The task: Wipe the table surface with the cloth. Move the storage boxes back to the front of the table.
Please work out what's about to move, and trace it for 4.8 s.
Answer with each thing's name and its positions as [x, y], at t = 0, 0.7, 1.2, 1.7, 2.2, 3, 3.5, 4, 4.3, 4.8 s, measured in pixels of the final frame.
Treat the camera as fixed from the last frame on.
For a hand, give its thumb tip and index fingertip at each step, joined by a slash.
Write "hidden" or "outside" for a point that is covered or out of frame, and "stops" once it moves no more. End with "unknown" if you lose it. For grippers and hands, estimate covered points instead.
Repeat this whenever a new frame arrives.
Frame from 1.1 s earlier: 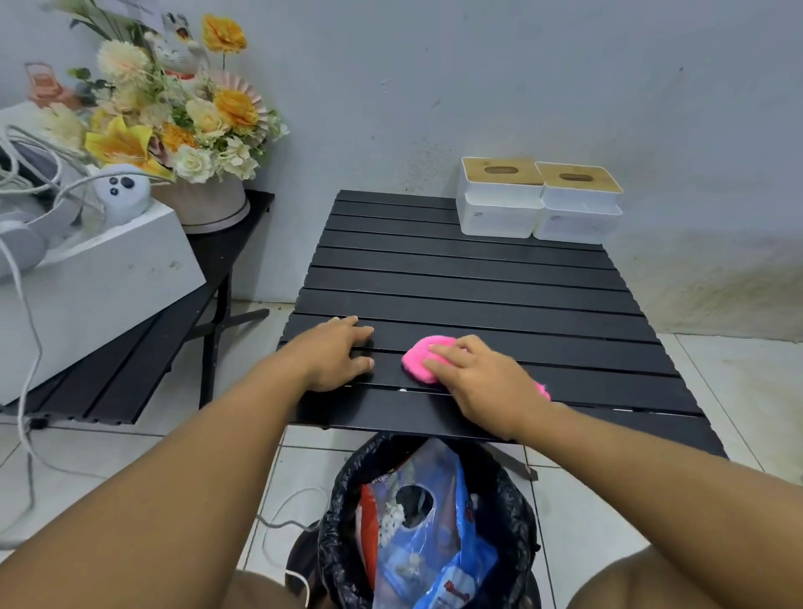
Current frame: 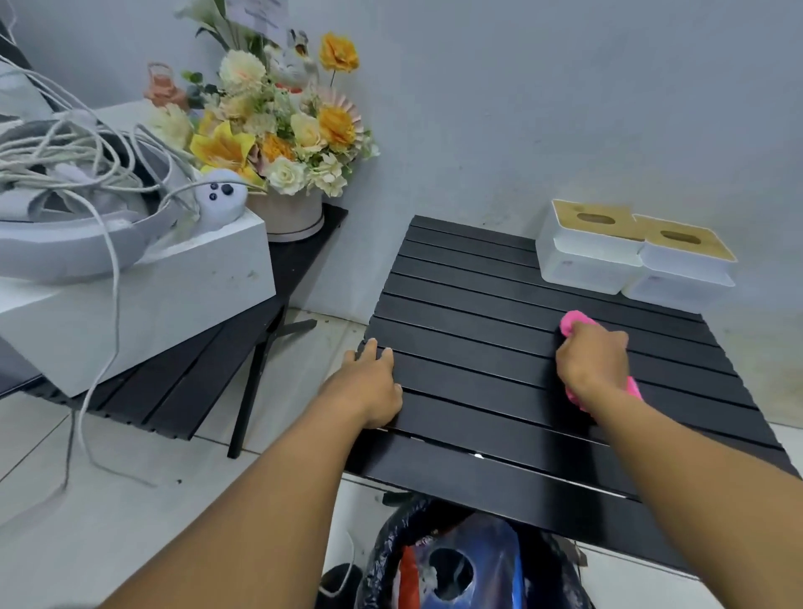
pink cleaning cloth: [580, 329] [459, 396] [461, 304] [430, 329] [424, 382] [461, 414] [659, 431] [725, 462] [740, 501] [740, 501]
left hand: [396, 382]/[387, 344] [378, 382]/[386, 345] [370, 384]/[364, 339] [351, 372]/[365, 338] [343, 362]/[364, 341] [400, 345]/[402, 315] [568, 421]/[566, 381] [603, 444]/[593, 393] [560, 381]/[551, 360] [610, 266]/[606, 250]
right hand: [593, 348]/[563, 340] [428, 410]/[412, 404] [469, 313]/[461, 321] [404, 339]/[389, 330] [391, 403]/[372, 394] [489, 437]/[462, 432] [722, 449]/[688, 429] [715, 484]/[732, 440] [672, 383]/[671, 382] [697, 295]/[689, 267]

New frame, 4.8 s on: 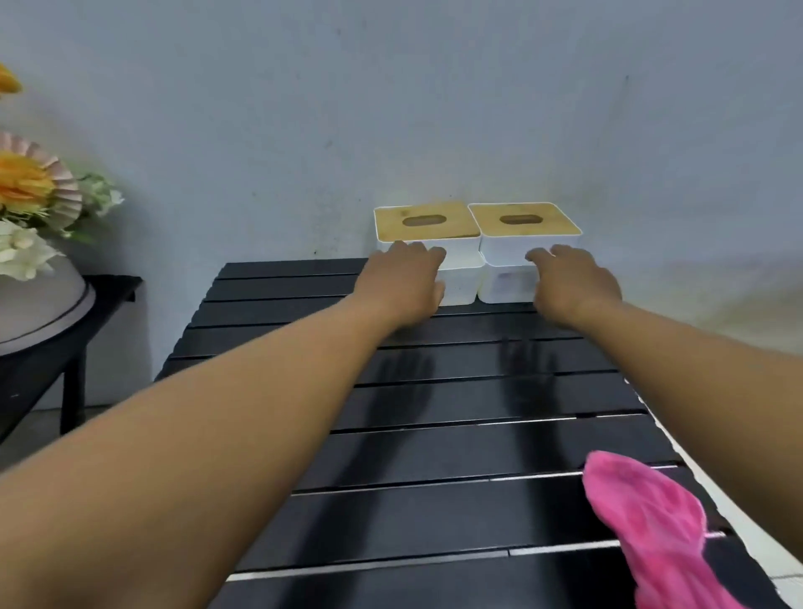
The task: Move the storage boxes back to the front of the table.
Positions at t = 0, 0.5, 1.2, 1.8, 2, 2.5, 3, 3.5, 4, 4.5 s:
white storage box with wooden lid: [429, 251] [399, 260] [317, 278] [312, 275] [310, 277] [318, 282] stops
white storage box with wooden lid: [524, 250] [511, 262] [452, 275] [457, 274] [457, 274] [448, 280] stops
left hand: [438, 279]/[434, 259] [383, 275]/[382, 285] [317, 299]/[312, 305] [306, 295]/[318, 293] [293, 298]/[315, 292] [289, 303]/[313, 306] stops
right hand: [548, 287]/[533, 254] [518, 278]/[499, 273] [453, 289]/[434, 286] [457, 294]/[439, 281] [467, 297]/[446, 283] [475, 304]/[449, 294] stops

